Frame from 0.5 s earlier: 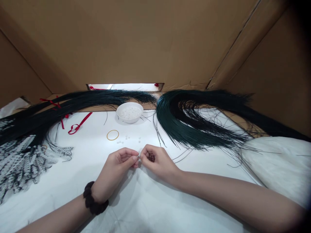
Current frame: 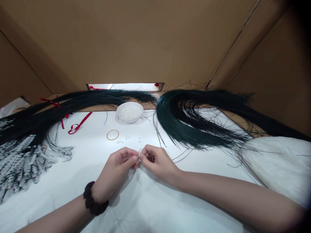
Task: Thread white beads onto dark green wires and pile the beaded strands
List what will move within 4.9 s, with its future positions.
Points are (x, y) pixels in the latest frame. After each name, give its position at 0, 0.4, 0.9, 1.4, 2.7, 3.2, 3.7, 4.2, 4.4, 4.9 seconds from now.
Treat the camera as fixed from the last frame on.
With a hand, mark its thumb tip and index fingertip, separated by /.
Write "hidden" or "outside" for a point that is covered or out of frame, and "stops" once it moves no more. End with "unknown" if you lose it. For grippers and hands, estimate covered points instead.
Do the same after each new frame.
left hand: (138, 156)/(139, 156) (138, 157)/(139, 156) (136, 158)/(140, 158) (130, 156)/(132, 154) (134, 155)/(133, 157) (135, 159)/(137, 160) stops
right hand: (143, 158)/(143, 163) (141, 155)/(142, 161) (137, 160)/(139, 162) (144, 164)/(141, 161) (143, 159)/(142, 158) (142, 165)/(141, 166) stops

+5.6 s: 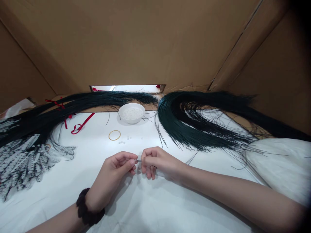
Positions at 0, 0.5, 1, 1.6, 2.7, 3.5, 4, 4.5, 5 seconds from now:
dark green wire strand: (140, 161) (140, 161) (139, 163) (139, 163) (137, 163) (147, 143) (145, 146) (141, 152) (141, 154)
left hand: (137, 160)/(139, 159) (137, 162)/(140, 162) (138, 161)/(141, 164) (137, 161)/(139, 166) (135, 164)/(140, 163) (139, 138)/(142, 135) (140, 139)/(143, 142) (139, 150)/(139, 153) (140, 150)/(141, 154)
right hand: (145, 165)/(144, 167) (145, 166)/(143, 169) (142, 167)/(142, 169) (142, 166)/(143, 169) (136, 165)/(140, 167) (149, 144)/(149, 145) (149, 149)/(148, 150) (145, 157)/(143, 157) (145, 159)/(143, 158)

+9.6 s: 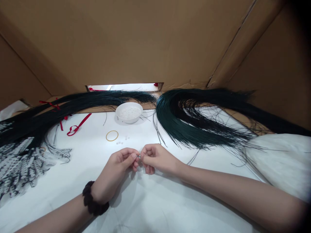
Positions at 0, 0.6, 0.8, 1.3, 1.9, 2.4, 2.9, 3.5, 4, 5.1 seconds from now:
small white bead: (137, 155) (137, 156) (138, 157) (138, 157) (138, 156) (136, 157) (136, 161) hidden hidden hidden
left hand: (139, 153)/(140, 158) (138, 155)/(140, 159) (136, 156)/(140, 158) (137, 157)/(139, 157) (136, 157)/(140, 156) (135, 158)/(140, 157) (133, 162)/(137, 162) (122, 148)/(125, 145) (121, 143)/(123, 144) (138, 154)/(141, 156)
right hand: (143, 160)/(142, 161) (143, 162)/(142, 161) (143, 161)/(142, 160) (143, 160)/(142, 161) (138, 156)/(141, 160) (136, 159)/(138, 160) (141, 167)/(140, 165) (138, 161)/(139, 161) (137, 162)/(138, 164) (141, 161)/(141, 162)

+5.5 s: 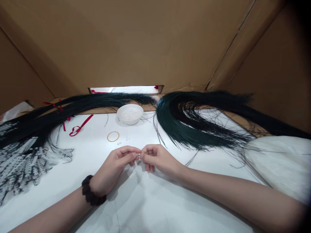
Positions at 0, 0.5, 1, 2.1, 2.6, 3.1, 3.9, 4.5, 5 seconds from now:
dark green wire strand: (140, 155) (141, 155) (140, 157) (138, 158) (138, 162) (138, 156) (137, 159) (139, 157) (139, 152)
left hand: (138, 153)/(142, 154) (139, 153)/(142, 154) (139, 154)/(142, 156) (136, 158)/(139, 158) (134, 159)/(137, 155) (115, 142)/(117, 139) (121, 144)/(122, 147) (139, 155)/(138, 154) (137, 150)/(140, 151)
right hand: (143, 159)/(142, 161) (143, 161)/(142, 161) (142, 161)/(142, 161) (137, 159)/(140, 161) (143, 167)/(140, 165) (141, 160)/(141, 162) (139, 161)/(140, 163) (139, 158)/(141, 159) (138, 153)/(141, 156)

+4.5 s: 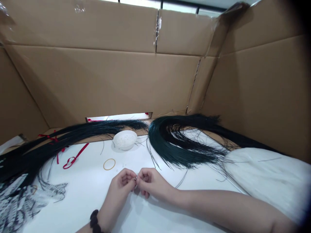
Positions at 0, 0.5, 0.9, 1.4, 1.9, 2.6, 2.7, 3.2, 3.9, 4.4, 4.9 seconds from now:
left hand: (136, 178)/(135, 178) (135, 173)/(137, 174) (136, 173)/(138, 175) (135, 174)/(138, 176) (136, 175)/(137, 176) (136, 176)/(137, 177) (136, 176)/(137, 178) (133, 178)/(137, 179) (124, 172)/(126, 168) (117, 168)/(118, 172) (134, 175)/(134, 183)

